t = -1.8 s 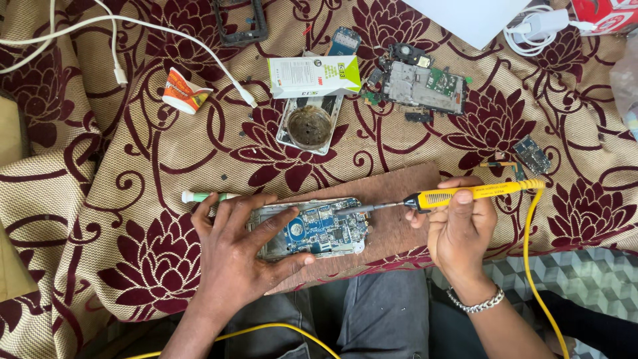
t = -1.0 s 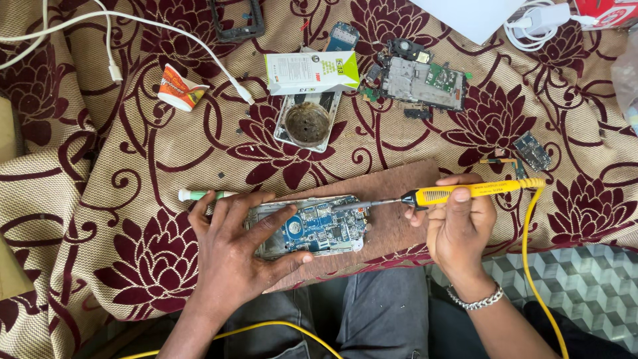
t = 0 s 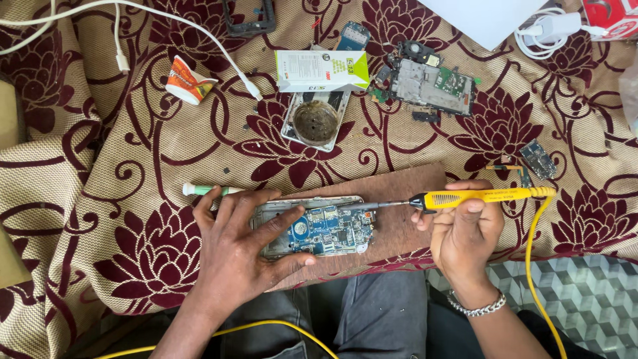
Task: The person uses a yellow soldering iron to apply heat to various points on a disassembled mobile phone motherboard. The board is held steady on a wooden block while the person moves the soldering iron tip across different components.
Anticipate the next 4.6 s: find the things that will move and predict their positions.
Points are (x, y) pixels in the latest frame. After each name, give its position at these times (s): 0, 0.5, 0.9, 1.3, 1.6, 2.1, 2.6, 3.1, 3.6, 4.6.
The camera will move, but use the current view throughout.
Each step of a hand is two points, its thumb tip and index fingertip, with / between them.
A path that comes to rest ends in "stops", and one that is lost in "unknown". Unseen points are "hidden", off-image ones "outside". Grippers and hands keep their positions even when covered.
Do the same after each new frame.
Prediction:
right hand: (481, 203)/(454, 189) (480, 200)/(453, 186) (478, 199)/(455, 186) (480, 201)/(456, 188) (474, 199)/(458, 190) (473, 210)/(456, 194) (475, 207)/(456, 194) (481, 212)/(456, 195) (474, 212)/(453, 195) (467, 198)/(452, 197)

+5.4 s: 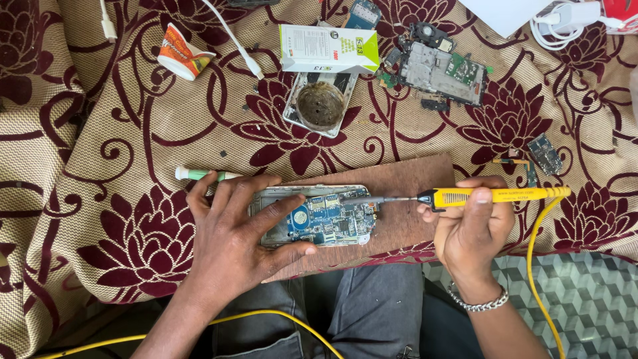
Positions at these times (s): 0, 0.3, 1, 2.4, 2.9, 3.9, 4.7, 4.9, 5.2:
right hand: (489, 193)/(464, 190) (486, 190)/(462, 188) (475, 189)/(458, 192) (485, 191)/(463, 186) (474, 202)/(455, 191) (485, 200)/(465, 199) (486, 206)/(465, 198) stops

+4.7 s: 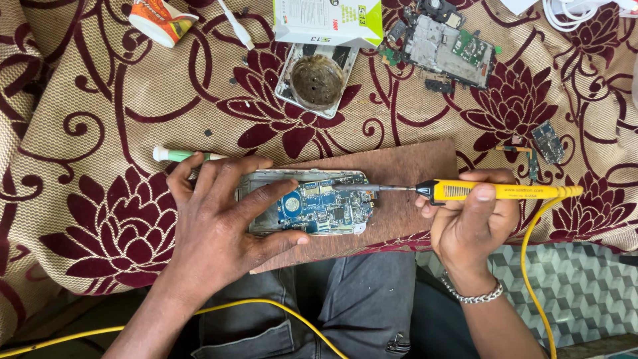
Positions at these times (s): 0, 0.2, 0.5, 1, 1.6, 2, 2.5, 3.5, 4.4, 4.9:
right hand: (491, 194)/(467, 185) (492, 194)/(468, 185) (496, 195)/(470, 185) (496, 193)/(471, 183) (495, 192)/(469, 183) (502, 192)/(473, 183) (493, 198)/(467, 185) (496, 199)/(469, 185) (501, 194)/(472, 184) (508, 191)/(474, 182)

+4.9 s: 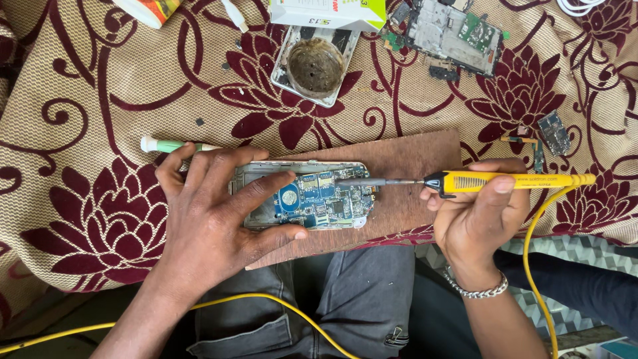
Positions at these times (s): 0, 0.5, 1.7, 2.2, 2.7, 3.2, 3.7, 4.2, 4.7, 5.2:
yellow soldering iron: (470, 182) (467, 182) (469, 180) (468, 179) (472, 183) (466, 184) (470, 184) (463, 190) (458, 192) (455, 195)
right hand: (513, 186)/(477, 176) (505, 184)/(473, 176) (509, 187)/(476, 175) (507, 186)/(474, 175) (513, 191)/(476, 179) (500, 193)/(473, 180) (507, 198)/(479, 179) (495, 200)/(469, 183) (489, 189)/(463, 184) (491, 200)/(461, 186)

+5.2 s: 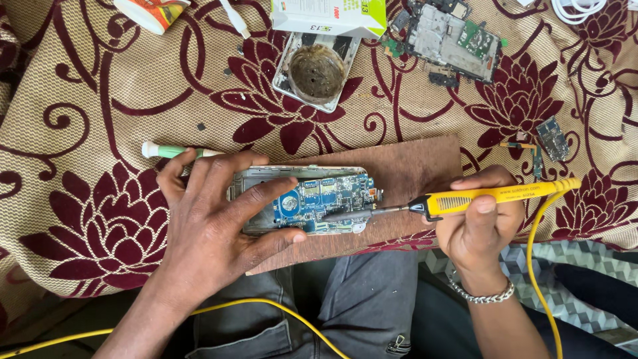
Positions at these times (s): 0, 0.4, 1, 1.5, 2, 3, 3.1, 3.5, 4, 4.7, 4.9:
yellow soldering iron: (455, 201) (455, 204) (456, 214) (455, 219) (472, 193) (473, 194) (472, 193) (472, 190) (482, 187) (471, 192) (471, 192)
right hand: (491, 207)/(461, 192) (482, 210)/(459, 200) (472, 221)/(462, 202) (471, 221)/(461, 206) (508, 189)/(482, 192) (509, 190)/(484, 195) (506, 189)/(485, 194) (510, 194)/(482, 191) (534, 193)/(489, 185) (508, 197)/(482, 192) (504, 199)/(481, 192)

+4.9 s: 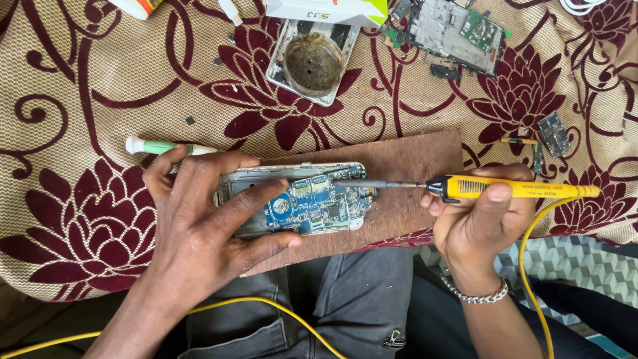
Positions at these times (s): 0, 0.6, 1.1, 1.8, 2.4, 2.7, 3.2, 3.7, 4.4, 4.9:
right hand: (507, 195)/(481, 186) (507, 191)/(479, 181) (500, 194)/(476, 184) (504, 188)/(473, 182) (507, 192)/(474, 183) (508, 192)/(475, 183) (508, 194)/(477, 183) (519, 189)/(480, 190) (520, 191)/(482, 190) (510, 189)/(483, 188)

